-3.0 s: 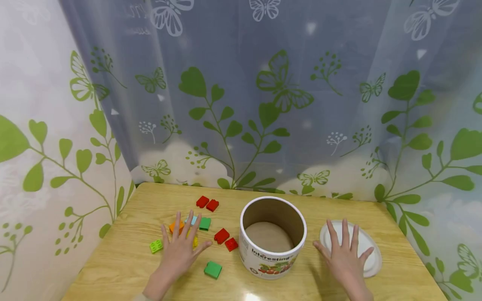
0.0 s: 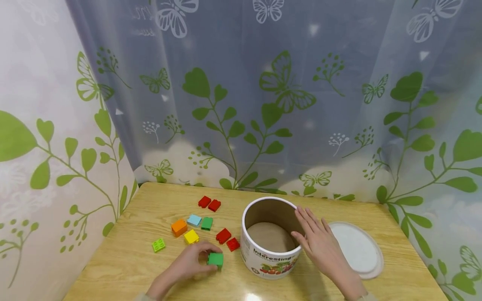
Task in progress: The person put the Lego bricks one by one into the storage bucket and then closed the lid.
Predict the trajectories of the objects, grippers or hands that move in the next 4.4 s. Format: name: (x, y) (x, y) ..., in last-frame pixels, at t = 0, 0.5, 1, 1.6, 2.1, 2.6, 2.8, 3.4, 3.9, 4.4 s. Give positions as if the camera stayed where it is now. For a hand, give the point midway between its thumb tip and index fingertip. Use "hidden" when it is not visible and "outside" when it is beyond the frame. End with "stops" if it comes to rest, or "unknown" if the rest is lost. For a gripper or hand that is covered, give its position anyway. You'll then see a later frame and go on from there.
green Lego brick: (215, 260) (215, 243) (219, 227) (230, 214) (247, 207) (265, 214) (267, 217) (270, 221) (263, 240) (263, 240)
left hand: (222, 254) (222, 239) (225, 224) (235, 211) (251, 205) (267, 212) (270, 214) (272, 219) (273, 211) (256, 200)

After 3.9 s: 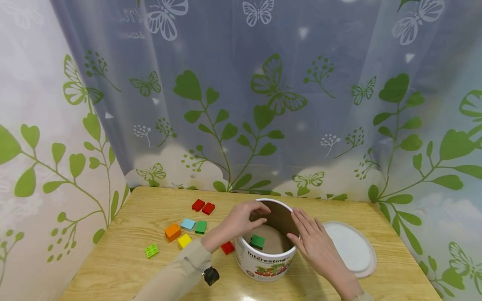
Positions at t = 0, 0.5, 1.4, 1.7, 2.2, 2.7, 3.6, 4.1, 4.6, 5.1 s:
lime green Lego brick: (172, 277) (172, 277) (172, 277) (172, 277) (172, 277) (174, 275) (189, 239) (206, 222) (230, 208) (253, 209)
left hand: (267, 213) (249, 202) (202, 219) (193, 236) (186, 259) (181, 268) (197, 236) (212, 219) (234, 207) (256, 208)

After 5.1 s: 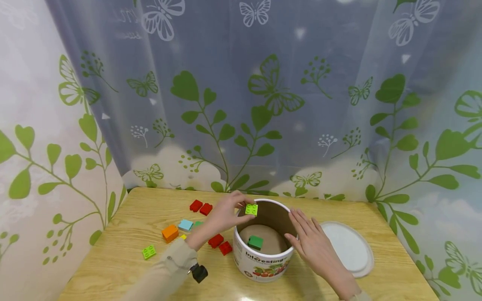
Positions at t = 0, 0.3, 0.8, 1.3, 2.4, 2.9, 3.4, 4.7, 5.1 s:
lime green Lego brick: (251, 210) (261, 215) (263, 216) (266, 235) stops
lime green Lego brick: (148, 252) (148, 252) (148, 252) (148, 252) (148, 252) (148, 252) (148, 252) (152, 241) (161, 229)
left hand: (254, 208) (263, 213) (265, 212) (261, 204) (202, 194) (175, 210) (161, 233) (161, 235) (171, 224)

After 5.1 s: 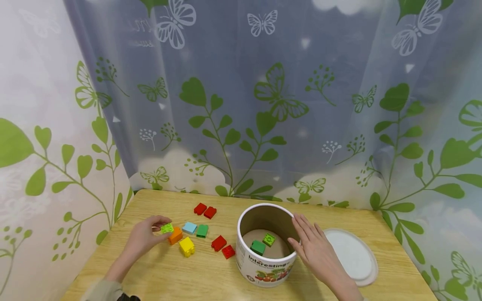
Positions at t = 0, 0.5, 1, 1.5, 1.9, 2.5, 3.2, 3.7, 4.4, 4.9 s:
lime green Lego brick: (166, 229) (187, 220) (211, 214) (240, 208) (259, 216) (269, 228) (281, 253) stops
left hand: (175, 225) (194, 216) (217, 211) (245, 206) (262, 213) (273, 226) (272, 219) (254, 204) (204, 204) (185, 219)

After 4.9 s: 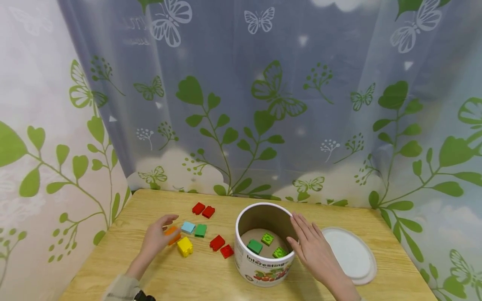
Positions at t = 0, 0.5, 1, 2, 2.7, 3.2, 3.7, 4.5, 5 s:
orange Lego brick: (173, 235) (172, 234) (173, 226) (206, 213) (237, 209) (259, 218) (267, 223) (271, 244) (273, 257)
left hand: (183, 219) (178, 230) (180, 222) (211, 210) (240, 207) (262, 216) (269, 220) (262, 209) (239, 199)

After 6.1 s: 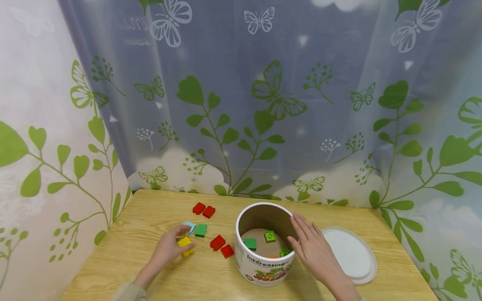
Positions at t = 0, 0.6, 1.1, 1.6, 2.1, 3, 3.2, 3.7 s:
yellow Lego brick: (185, 245) (186, 243) (200, 225) (217, 209) (236, 205) (267, 221) (269, 223) (258, 249)
left hand: (196, 232) (193, 238) (207, 222) (224, 206) (242, 203) (271, 219) (272, 221) (271, 214)

